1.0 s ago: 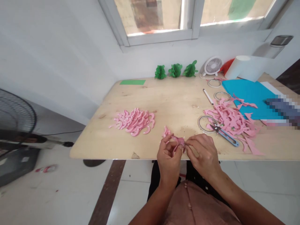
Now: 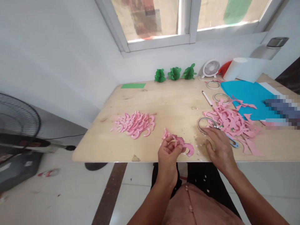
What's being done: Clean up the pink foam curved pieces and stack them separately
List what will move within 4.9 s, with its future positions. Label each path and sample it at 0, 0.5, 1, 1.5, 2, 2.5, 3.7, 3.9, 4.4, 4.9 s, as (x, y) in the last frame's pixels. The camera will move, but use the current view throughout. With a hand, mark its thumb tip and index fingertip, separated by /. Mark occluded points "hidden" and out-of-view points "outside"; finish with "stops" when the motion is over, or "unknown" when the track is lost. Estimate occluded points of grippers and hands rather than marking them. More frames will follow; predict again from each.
pink wavy foam piece: (182, 143) (182, 142) (184, 141) (184, 142) (180, 138) (184, 138) (185, 140) (185, 141) (183, 138) (178, 135)
right hand: (206, 140)/(202, 136) (193, 147)/(190, 145) (192, 144)/(189, 149) (193, 142)/(191, 141) (191, 148)/(189, 149) (191, 147)/(189, 148) (187, 146)/(188, 153) (187, 146)/(189, 153) (188, 147)/(185, 150) (196, 146)/(194, 149)

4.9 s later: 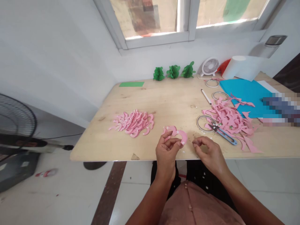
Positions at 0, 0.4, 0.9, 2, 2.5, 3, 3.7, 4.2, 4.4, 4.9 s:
pink wavy foam piece: (177, 133) (178, 133) (182, 137) (182, 142) (181, 142) (179, 143) (179, 143) (179, 142) stops
left hand: (181, 142)/(173, 132) (182, 143)/(174, 133) (184, 148)/(176, 138) (183, 145)/(181, 147) (182, 143)/(180, 144) (179, 140)/(175, 144) (171, 139)/(175, 141) (182, 145)/(179, 144) (181, 144)/(178, 143) (182, 141)/(179, 142)
right hand: (195, 144)/(194, 147) (197, 142)/(194, 136) (186, 142)/(183, 135) (186, 146)/(183, 145) (186, 145)/(183, 146) (185, 145)/(182, 147) (185, 146)/(182, 148) (184, 146)/(182, 144) (185, 144)/(182, 147) (186, 143)/(181, 146)

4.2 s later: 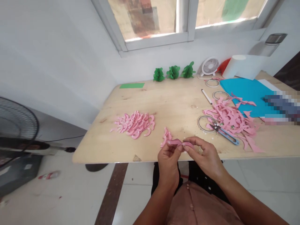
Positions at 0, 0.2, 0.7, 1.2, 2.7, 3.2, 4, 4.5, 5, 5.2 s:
pink wavy foam piece: (180, 143) (181, 143) (182, 142) (183, 138) (183, 133) (180, 138) (192, 133) (209, 144) (196, 166) (195, 170)
left hand: (183, 146)/(181, 145) (183, 145)/(180, 144) (184, 142)/(181, 142) (191, 150)/(187, 146) (179, 142)/(176, 135) (182, 136)/(179, 132) (197, 132)/(192, 131) (202, 133)/(199, 126) (185, 154)/(189, 155) (183, 158)/(189, 160)
right hand: (186, 146)/(183, 145) (187, 145)/(184, 148) (187, 143)/(183, 147) (191, 142)/(190, 142) (188, 145)/(186, 147) (190, 148)/(185, 146) (198, 146)/(195, 143) (214, 150)/(210, 156) (202, 170)/(196, 175) (201, 171)/(194, 177)

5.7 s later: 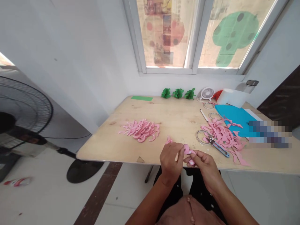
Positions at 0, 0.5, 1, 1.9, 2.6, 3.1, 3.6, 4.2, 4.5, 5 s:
pink wavy foam piece: (188, 153) (186, 148) (182, 143) (184, 146) (186, 152) (187, 152) (187, 151) (188, 152) (186, 151) (184, 146)
left hand: (182, 149)/(186, 148) (182, 146)/(185, 142) (178, 142)/(175, 133) (183, 143)/(183, 142) (186, 145)/(186, 146) (187, 146)/(185, 147) (191, 151)/(188, 156) (189, 152)/(189, 152) (186, 148)/(187, 153) (184, 144)/(187, 147)
right hand: (189, 152)/(185, 156) (186, 147)/(181, 151) (184, 144)/(180, 150) (184, 142)/(183, 143) (185, 143)/(183, 145) (186, 142)/(185, 145) (188, 141)/(186, 143) (188, 141)/(185, 142) (186, 143)/(184, 143) (186, 148)/(184, 148)

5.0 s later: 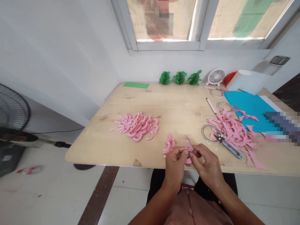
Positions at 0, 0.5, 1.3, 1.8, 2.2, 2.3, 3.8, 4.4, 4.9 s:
pink wavy foam piece: (190, 151) (191, 149) (188, 150) (187, 155) (188, 155) (188, 156) (189, 161) (195, 157) (193, 156)
left hand: (190, 150)/(193, 152) (188, 152)/(187, 146) (185, 146)/(184, 141) (185, 149)/(187, 147) (185, 151)/(190, 147) (185, 151)/(191, 148) (186, 150)/(190, 150) (189, 141)/(190, 140) (196, 148)/(195, 149)
right hand: (192, 153)/(189, 153) (193, 152)/(189, 150) (190, 155)/(185, 151) (190, 151)/(189, 155) (190, 151)/(190, 154) (190, 151)/(189, 154) (192, 154)/(190, 157) (199, 149)/(196, 151) (197, 150)/(195, 153)

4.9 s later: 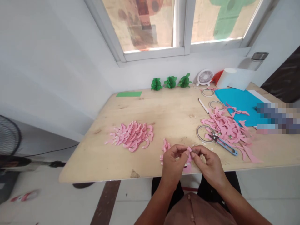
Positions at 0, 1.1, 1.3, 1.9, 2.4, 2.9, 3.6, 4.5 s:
pink wavy foam piece: (188, 159) (190, 162) (190, 163) (191, 163) (188, 162) (171, 157) (169, 156) (173, 158)
pink wavy foam piece: (165, 148) (165, 148) (165, 148) (165, 153) (161, 149) (162, 148) (160, 147) (166, 157)
left hand: (190, 151)/(189, 151) (151, 153)/(153, 149) (161, 155)/(161, 152) (164, 161)/(163, 159) (162, 155)/(161, 154) (162, 152)/(160, 153) (160, 151)/(158, 151) (165, 152)/(168, 150)
right hand: (192, 153)/(190, 156) (192, 154)/(192, 154) (193, 154)/(193, 155) (193, 154)/(193, 155) (190, 153)/(190, 154) (172, 148)/(171, 150) (171, 147)/(171, 148) (174, 149)/(175, 150)

